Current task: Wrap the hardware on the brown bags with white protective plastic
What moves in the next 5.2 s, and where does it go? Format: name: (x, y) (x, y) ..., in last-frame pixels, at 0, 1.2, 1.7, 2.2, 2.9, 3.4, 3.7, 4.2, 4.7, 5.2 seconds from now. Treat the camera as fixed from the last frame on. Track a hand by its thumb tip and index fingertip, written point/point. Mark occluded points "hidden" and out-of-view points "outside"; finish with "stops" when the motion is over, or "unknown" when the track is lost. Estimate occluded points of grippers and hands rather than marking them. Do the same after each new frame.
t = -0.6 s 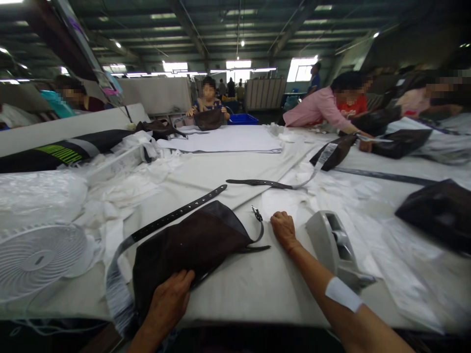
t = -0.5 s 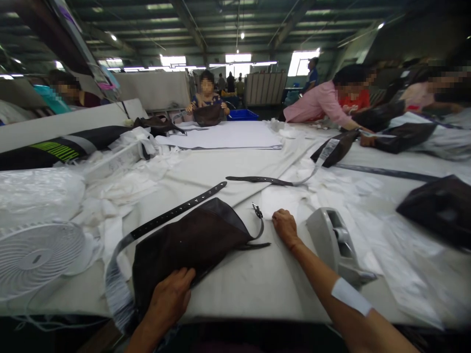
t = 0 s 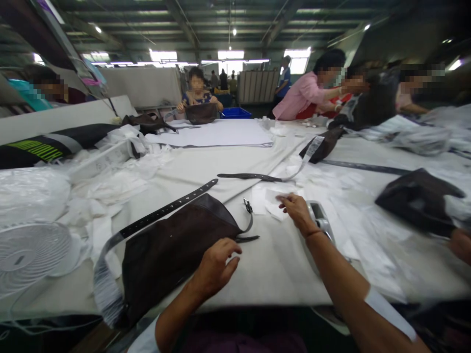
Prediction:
small translucent white plastic sleeve: (278, 199) (292, 312) (263, 289) (281, 281) (281, 279) (279, 283) (277, 282) (258, 292) (251, 281) (247, 278)
left hand: (235, 261)/(242, 258) (271, 295)/(273, 299) (259, 278)/(256, 286) (245, 236)/(243, 241) (247, 250)/(245, 252) (248, 252)/(245, 253) (249, 253)/(246, 254) (245, 253)/(244, 259) (238, 259)/(236, 261) (239, 257)/(234, 259)
right hand: (279, 198)/(277, 200) (274, 296)/(282, 292) (261, 298)/(262, 296) (272, 279)/(275, 277) (272, 279)/(280, 281) (271, 283)/(277, 283) (268, 283)/(273, 282) (245, 270)/(247, 279) (237, 254)/(241, 257) (242, 253)/(247, 260)

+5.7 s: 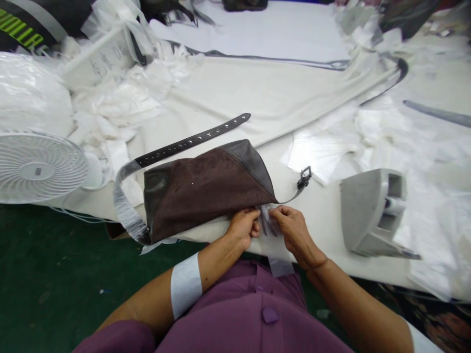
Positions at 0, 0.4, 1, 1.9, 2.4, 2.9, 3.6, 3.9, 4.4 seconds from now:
brown bag with black buckled strap: (207, 190) (207, 190) (209, 192) (235, 180) (248, 174) (206, 195) (211, 192) stops
small translucent white plastic sleeve: (274, 238) (275, 234) (278, 232) (269, 236) (272, 230) (272, 227) (272, 219) (269, 210) (270, 213)
left hand: (265, 212)/(259, 212) (267, 207)/(261, 211) (273, 205)/(264, 208) unknown
right hand: (272, 211)/(277, 219) (273, 206)/(276, 214) (275, 204)/(279, 211) (271, 211)/(269, 204) (267, 212)/(271, 204) (273, 211)/(275, 205) (272, 213)/(273, 210) (273, 212)/(270, 210) (276, 214)/(271, 213)

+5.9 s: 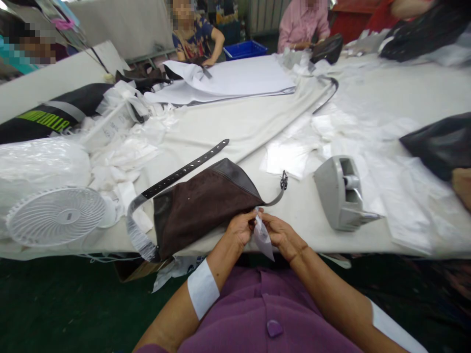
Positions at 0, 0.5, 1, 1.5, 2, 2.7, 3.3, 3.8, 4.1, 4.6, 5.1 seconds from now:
brown bag with black buckled strap: (204, 205) (197, 207) (194, 207) (194, 212) (193, 210) (194, 210) (195, 210) (196, 210) (202, 206) stops
small translucent white plastic sleeve: (262, 235) (257, 236) (258, 237) (255, 238) (254, 238) (253, 238) (254, 238) (254, 237) (254, 238) (247, 240) (250, 221)
strip of clear tape: hidden hidden hidden hidden (351, 191) (369, 192) (365, 214) (365, 214) (327, 221) (266, 230) (249, 216)
left hand: (248, 206)/(252, 206) (258, 214)/(259, 213) (258, 215)/(256, 212) (257, 215)/(254, 215) (255, 215)/(253, 215) (254, 216)/(253, 215) (255, 214)/(253, 214) (255, 214)/(252, 215) (256, 211)/(253, 214) (256, 213)/(252, 217) (250, 215)/(251, 214)

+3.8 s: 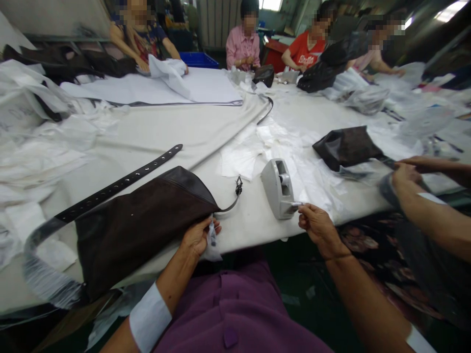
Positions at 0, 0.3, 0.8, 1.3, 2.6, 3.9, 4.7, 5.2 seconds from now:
brown bag with black buckled strap: (144, 225) (152, 219) (150, 217) (150, 216) (153, 217) (145, 220) (151, 220) (150, 222)
small translucent white plastic sleeve: (212, 241) (213, 242) (206, 245) (207, 226) (209, 226) (200, 256) (202, 258) (207, 260)
strip of clear tape: (295, 204) (270, 213) (220, 232) (205, 220) (208, 220) (206, 226) (208, 227) (210, 229)

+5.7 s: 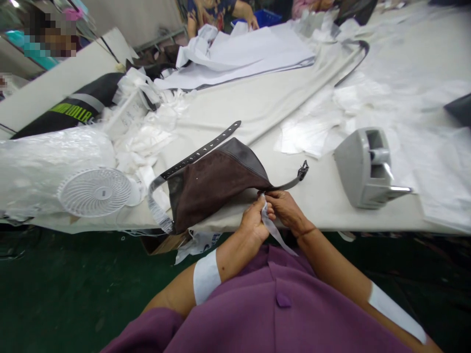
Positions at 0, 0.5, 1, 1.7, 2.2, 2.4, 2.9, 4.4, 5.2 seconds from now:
brown bag with black buckled strap: (215, 183) (219, 185) (220, 186) (221, 186) (222, 186) (223, 186) (223, 187) (231, 188) (226, 189)
small translucent white plastic sleeve: (271, 225) (274, 229) (282, 228) (284, 225) (285, 224) (285, 223) (286, 220) (290, 214) (294, 233)
strip of clear tape: (269, 204) (267, 206) (265, 209) (264, 209) (265, 209) (265, 209) (267, 210) (283, 210) (280, 215)
left hand: (266, 198)/(266, 203) (274, 207)/(267, 209) (259, 211)/(263, 204) (257, 209)/(259, 205) (261, 209)/(257, 208) (261, 208)/(258, 210) (262, 210)/(260, 212) (276, 214)/(285, 203) (282, 217)/(281, 220)
right hand: (262, 198)/(263, 201) (265, 205)/(271, 207) (270, 204)/(271, 206) (272, 204)/(273, 207) (273, 206)/(276, 208) (274, 207)/(276, 207) (274, 208)/(279, 214) (290, 214)/(293, 218) (287, 213)/(291, 216)

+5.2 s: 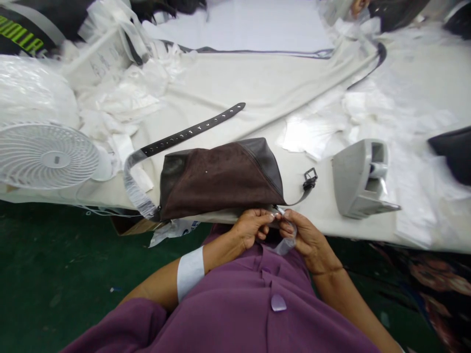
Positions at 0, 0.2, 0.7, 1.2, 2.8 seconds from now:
brown bag with black buckled strap: (220, 178) (221, 180) (222, 179) (226, 180) (226, 188)
small translucent white plastic sleeve: (286, 235) (286, 235) (278, 216) (282, 217) (276, 234)
left hand: (277, 217)/(274, 220) (275, 216)/(270, 219) (275, 217)/(270, 220) (280, 218)/(285, 214) (123, 195)/(126, 185)
right hand: (282, 214)/(285, 217) (278, 216)/(281, 221) (281, 214)/(280, 219) (284, 218)/(282, 223) (278, 213)/(276, 213)

